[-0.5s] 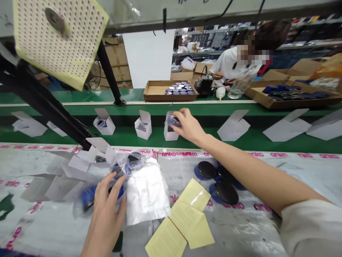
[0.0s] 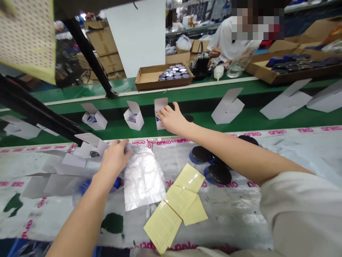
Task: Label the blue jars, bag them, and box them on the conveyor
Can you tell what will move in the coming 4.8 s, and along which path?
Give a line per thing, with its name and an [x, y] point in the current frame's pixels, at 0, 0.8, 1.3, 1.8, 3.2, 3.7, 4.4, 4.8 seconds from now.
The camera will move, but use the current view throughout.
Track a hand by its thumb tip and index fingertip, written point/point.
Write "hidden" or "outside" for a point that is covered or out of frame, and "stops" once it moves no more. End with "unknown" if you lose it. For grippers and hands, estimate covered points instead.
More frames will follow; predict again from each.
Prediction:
bagged blue jar: [160, 116] [139, 121] stops
left hand: [128, 150]/[128, 142] [174, 190]/[178, 195] [180, 184]/[179, 193] [184, 192]/[186, 191] [180, 185]/[183, 193] [181, 186]/[184, 192] [182, 187]/[182, 195] [182, 187]/[183, 195]
right hand: [163, 121]/[157, 114] [180, 197]/[179, 182] [189, 193]/[186, 185] [192, 191]/[185, 181] [189, 189]/[186, 192] [189, 185]/[191, 187] [187, 184]/[186, 187] [189, 187]/[187, 190]

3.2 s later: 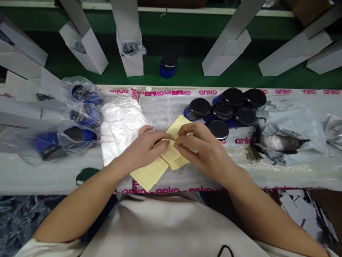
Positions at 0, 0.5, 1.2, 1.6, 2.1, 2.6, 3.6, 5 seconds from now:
blue jar with black lid: [169, 65] [169, 65] [169, 65] [169, 65] [169, 65] [150, 59] [159, 109] [160, 103]
left hand: [168, 140]/[170, 148] [169, 141]/[171, 147] [170, 142]/[168, 150] [170, 142]/[170, 150] [166, 139]/[172, 137] [158, 71]/[150, 50] [157, 120]/[172, 105] [143, 111]/[161, 85]
right hand: [179, 143]/[174, 147] [180, 139]/[182, 142] [177, 139]/[176, 142] [178, 142]/[176, 145] [194, 128]/[194, 131] [199, 91]/[196, 96] [167, 110]/[168, 115] [178, 128]/[176, 135]

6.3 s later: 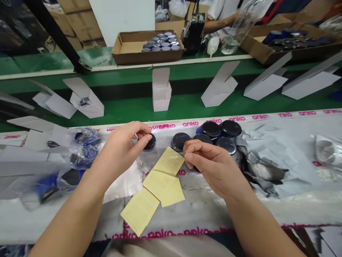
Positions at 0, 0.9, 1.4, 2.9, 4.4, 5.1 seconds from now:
blue jar with black lid: [181, 142] [181, 140] [182, 138] [169, 162] [171, 164] [170, 165]
left hand: [146, 137]/[147, 138] [180, 148]/[186, 139] [183, 148]/[185, 126] [171, 177]/[177, 151] [174, 184]/[177, 154] [173, 183]/[177, 154]
right hand: [184, 153]/[187, 160] [213, 148]/[211, 138] [214, 147]/[210, 138] [179, 166]/[178, 173] [183, 170]/[182, 177] [179, 169]/[177, 172]

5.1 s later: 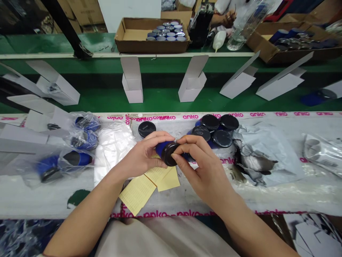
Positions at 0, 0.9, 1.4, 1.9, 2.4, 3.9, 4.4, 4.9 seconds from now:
bagged blue jar: [87, 123] [87, 123] [87, 123] [87, 123] [82, 124] hidden [99, 88] [99, 88]
bagged blue jar: [84, 141] [84, 141] [84, 141] [84, 141] [86, 141] [93, 93] [160, 78] [161, 86]
blue jar with black lid: [168, 153] [170, 159] [180, 152] [169, 138] stops
left hand: [171, 167]/[177, 140] [171, 177]/[178, 145] [176, 180]/[174, 137] [62, 128]/[60, 126] [86, 145]/[80, 136] [56, 119]/[35, 107] [166, 93]/[163, 72] [138, 95]/[137, 82]
right hand: [178, 154]/[175, 157] [175, 153]/[176, 144] [170, 170]/[169, 139] [153, 136]/[149, 126] [87, 129]/[72, 121] [85, 107]/[85, 87] [162, 84]/[160, 75] [162, 98]/[157, 84]

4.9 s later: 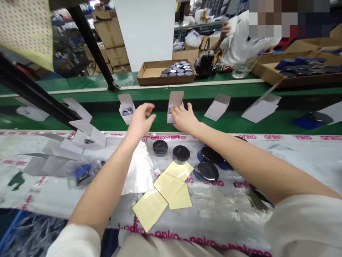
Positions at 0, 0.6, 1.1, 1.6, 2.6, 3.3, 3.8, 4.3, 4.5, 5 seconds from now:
bagged blue jar: [173, 111] [134, 113] stops
blue jar with black lid: [160, 148] [160, 148] [160, 148] [160, 148] [160, 148] [160, 148] [163, 139] [154, 146] [156, 143] [152, 145]
clear plastic bag: hidden [132, 149] [126, 148] [128, 146] [124, 145] [132, 145] [138, 141] [132, 134] [137, 135] [139, 138]
left hand: [155, 119]/[154, 109] [130, 135]/[131, 139] [127, 139]/[122, 131] [126, 138]/[123, 134] [116, 136]/[119, 140] [124, 136]/[121, 138] [137, 139]/[135, 135] [139, 142]/[142, 142] [144, 147]/[143, 142] [142, 144]/[143, 143]
right hand: [173, 120]/[169, 109] [137, 149]/[136, 138] [125, 136]/[133, 138] [124, 139]/[131, 139] [130, 138]/[131, 140] [145, 135]/[141, 138] [154, 148]/[150, 126] [145, 155]/[145, 137] [145, 145]/[152, 137] [142, 145]/[153, 141]

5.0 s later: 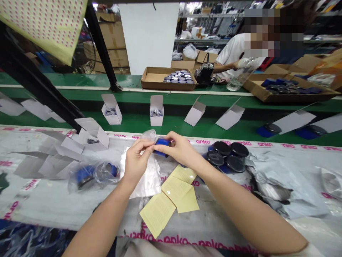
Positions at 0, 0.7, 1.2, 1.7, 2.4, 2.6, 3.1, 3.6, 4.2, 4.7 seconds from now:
blue jar with black lid: [162, 147] [156, 147] [162, 145] [166, 137] [160, 145] [157, 143] [198, 99] [181, 107] [178, 110] [179, 111]
clear plastic bag: [151, 140] [153, 147] [158, 141] [161, 133] [159, 145] [155, 143] [196, 100] [180, 107] [177, 110] [180, 110]
left hand: [155, 145]/[156, 145] [148, 142]/[152, 140] [153, 142]/[154, 145] [160, 146]/[158, 141] [153, 142]/[151, 146] [151, 139]/[150, 143] [180, 123]/[168, 110] [179, 120]/[177, 110] [152, 140]/[150, 134] [142, 150]/[140, 150]
right hand: [154, 147]/[164, 143] [153, 153]/[152, 140] [162, 149]/[159, 138] [160, 139]/[171, 131] [159, 140]/[161, 140] [154, 153]/[151, 136] [190, 105]/[190, 100] [183, 114]/[180, 109] [182, 123]/[172, 109] [156, 167]/[151, 160]

